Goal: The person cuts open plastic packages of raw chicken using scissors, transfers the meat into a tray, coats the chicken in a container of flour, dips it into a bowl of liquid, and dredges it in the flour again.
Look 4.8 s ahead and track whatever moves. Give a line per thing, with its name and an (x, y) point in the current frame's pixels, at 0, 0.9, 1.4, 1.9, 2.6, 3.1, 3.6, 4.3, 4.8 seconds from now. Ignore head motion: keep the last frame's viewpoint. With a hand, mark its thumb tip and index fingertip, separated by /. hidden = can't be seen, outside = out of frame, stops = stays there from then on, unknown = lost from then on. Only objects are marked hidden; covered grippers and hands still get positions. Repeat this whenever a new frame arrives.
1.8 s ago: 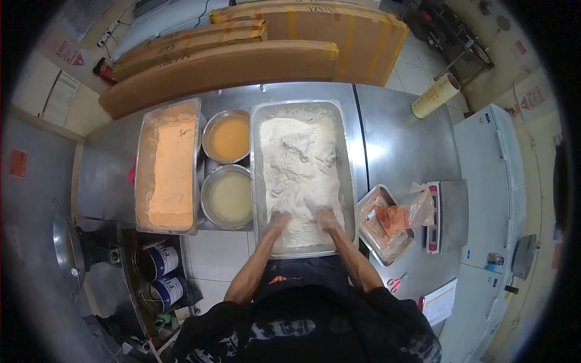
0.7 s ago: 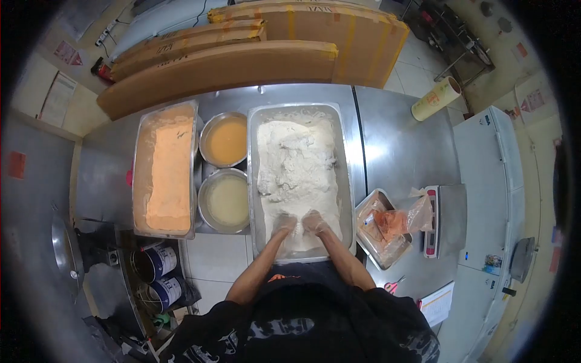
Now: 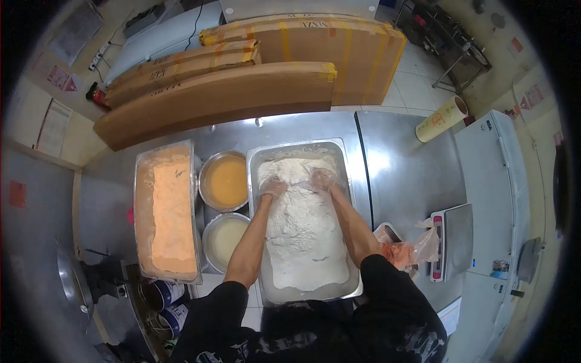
raw chicken piece: hidden (277, 223) (282, 236) (278, 236) (293, 230) (287, 230) (285, 225) (223, 245) (229, 248)
raw chicken piece: hidden (325, 219) (331, 218) (327, 251) (308, 233) (309, 229) (309, 224) (233, 232) (231, 236)
left hand: (285, 185)/(280, 185) (286, 228)/(283, 224) (293, 248)/(289, 242) (278, 246)/(276, 234) (304, 244)/(297, 238) (292, 244)/(287, 242) (281, 240)/(272, 229) (219, 260)/(220, 256) (220, 261)/(223, 258)
right hand: (310, 181)/(314, 180) (321, 230)/(323, 218) (333, 224)/(332, 220) (326, 259)/(326, 256) (316, 239)/(314, 233) (304, 238)/(303, 235) (303, 234)/(302, 230) (226, 240)/(231, 236) (220, 242)/(224, 236)

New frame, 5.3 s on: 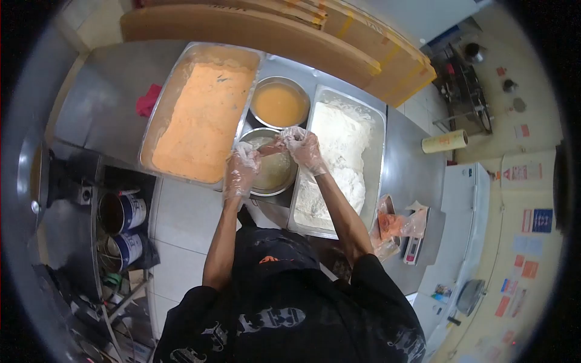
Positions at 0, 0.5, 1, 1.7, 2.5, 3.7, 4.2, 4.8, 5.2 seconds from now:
raw chicken piece: (247, 152) (339, 114) (331, 138) stops
raw chicken piece: (277, 145) (354, 123) (343, 131) stops
raw chicken piece: hidden hidden hidden (324, 169) (312, 160) (310, 149) (256, 159) (255, 173) (245, 155)
raw chicken piece: hidden hidden hidden (350, 171) (358, 170) (347, 159) (281, 137) (273, 164) (270, 152)
left hand: (257, 153)/(252, 153) (350, 119)/(348, 119) (322, 181)/(311, 169) (349, 185)/(341, 171) (341, 168)/(337, 164) (325, 156)/(321, 149) (262, 159)/(262, 156) (258, 174)/(254, 166) (254, 153)/(250, 155)
right hand: (292, 138)/(287, 139) (360, 125)/(358, 123) (339, 164)/(346, 159) (354, 172)/(354, 168) (369, 172)/(371, 170) (357, 163)/(355, 159) (285, 141)/(284, 136) (272, 162)/(269, 160) (281, 150)/(284, 148)

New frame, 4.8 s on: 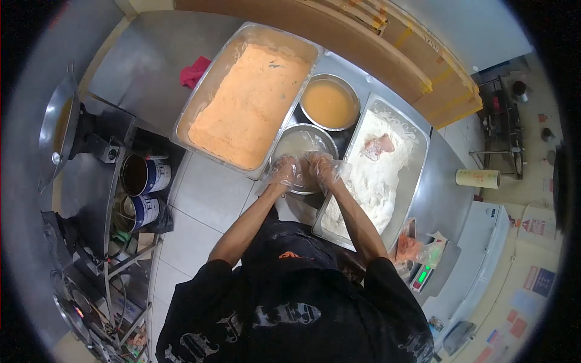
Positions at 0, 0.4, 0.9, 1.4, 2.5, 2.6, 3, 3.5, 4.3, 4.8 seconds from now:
raw chicken piece: (290, 167) (286, 148) (373, 122) (374, 130) stops
raw chicken piece: (311, 163) (312, 152) (393, 138) (383, 134) stops
raw chicken piece: hidden hidden hidden hidden hidden (345, 184) (342, 174) (346, 177) (358, 163) (295, 151)
raw chicken piece: hidden hidden hidden hidden hidden (374, 184) (374, 181) (378, 173) (383, 175) (337, 145)
left hand: (295, 171)/(293, 162) (298, 151)/(294, 152) (394, 136)/(389, 135) (352, 189)/(351, 185) (372, 204)/(362, 190) (373, 202)/(361, 188) (363, 187)/(358, 177) (363, 185)/(362, 179) (371, 172)/(368, 160) (297, 162)/(294, 157)
right hand: (312, 162)/(309, 159) (325, 153)/(329, 152) (396, 141)/(397, 133) (381, 179)/(380, 176) (383, 191)/(386, 190) (383, 189)/(385, 188) (388, 183)/(388, 181) (393, 175)/(391, 174) (396, 181)/(393, 180) (342, 148)/(340, 146)

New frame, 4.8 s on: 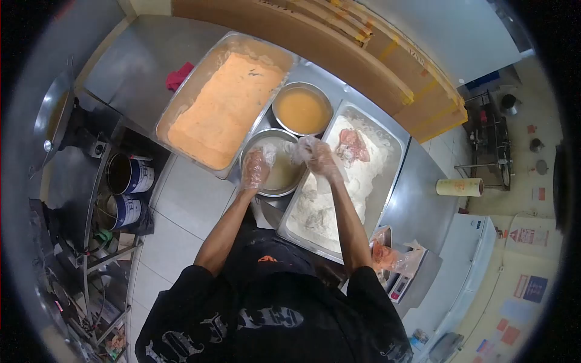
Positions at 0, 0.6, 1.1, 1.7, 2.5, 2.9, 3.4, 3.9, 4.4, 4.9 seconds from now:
raw chicken piece: (267, 155) (275, 178) (262, 155) (349, 137) stops
raw chicken piece: (305, 149) (277, 161) (282, 148) (367, 167) stops
raw chicken piece: hidden hidden hidden hidden hidden (313, 188) (320, 182) (339, 183) (323, 163) (262, 157)
raw chicken piece: hidden hidden hidden hidden hidden (348, 195) (359, 195) (355, 190) (353, 163) (286, 150)
left hand: (263, 163)/(260, 158) (271, 180)/(274, 174) (260, 153)/(255, 147) (328, 181)/(328, 174) (304, 200)/(306, 193) (320, 193)/(319, 190) (330, 190)/(329, 185) (349, 185)/(348, 181) (327, 171)/(327, 165) (262, 164)/(259, 154)
right hand: (304, 148)/(303, 147) (277, 159)/(277, 156) (294, 150)/(292, 147) (361, 181)/(358, 180) (352, 196)/(353, 194) (362, 196)/(360, 195) (372, 197)/(369, 196) (362, 193)/(363, 196) (359, 167)/(359, 166) (287, 150)/(289, 147)

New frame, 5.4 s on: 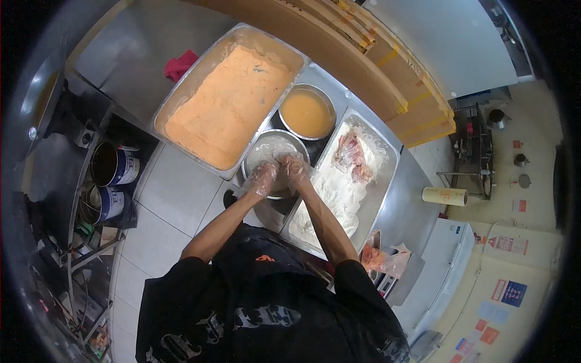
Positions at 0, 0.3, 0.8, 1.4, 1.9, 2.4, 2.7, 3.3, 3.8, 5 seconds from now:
raw chicken piece: (271, 169) (260, 159) (285, 149) (346, 138) stops
raw chicken piece: (284, 165) (284, 152) (318, 149) (368, 155) stops
raw chicken piece: hidden hidden hidden hidden hidden (301, 199) (305, 189) (308, 182) (333, 176) (264, 160)
raw chicken piece: hidden hidden hidden hidden hidden (368, 205) (373, 214) (360, 213) (367, 203) (296, 151)
left hand: (271, 175)/(273, 169) (264, 163)/(261, 161) (309, 157)/(300, 156) (329, 222)/(332, 201) (329, 226)/(335, 215) (322, 212)/(317, 194) (323, 206)/(316, 186) (321, 194)/(321, 187) (348, 189)/(347, 180) (265, 169)/(264, 160)
right hand: (285, 162)/(282, 162) (283, 151)/(288, 148) (351, 159)/(350, 154) (348, 200)/(351, 197) (343, 211)/(347, 205) (360, 206)/(362, 203) (364, 214)/(368, 211) (358, 214)/(362, 211) (361, 200)/(364, 197) (296, 150)/(293, 148)

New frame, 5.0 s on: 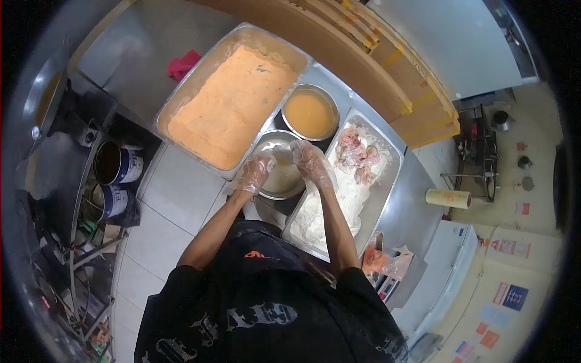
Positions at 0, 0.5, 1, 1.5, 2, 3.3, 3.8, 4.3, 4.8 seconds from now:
raw chicken piece: (267, 161) (273, 179) (261, 161) (298, 144) (356, 155) stops
raw chicken piece: (299, 152) (286, 169) (286, 155) (327, 157) (373, 160) stops
raw chicken piece: hidden hidden hidden hidden hidden (319, 213) (341, 207) (345, 208) (347, 203)
raw chicken piece: hidden hidden hidden hidden hidden (349, 223) (328, 204) (340, 215) (349, 213)
left hand: (267, 170)/(267, 161) (272, 189)/(277, 178) (269, 164)/(266, 157) (328, 155)/(324, 152) (345, 178)/(351, 163) (325, 222)/(325, 201) (337, 210)/(343, 195) (346, 211)/(350, 203) (349, 211)/(350, 201)
right hand: (298, 151)/(296, 148) (285, 163)/(282, 162) (292, 159)/(293, 154) (361, 168)/(358, 164) (381, 173)/(377, 169) (352, 222)/(352, 213) (327, 207)/(332, 203) (339, 221)/(341, 210) (358, 212)/(361, 210)

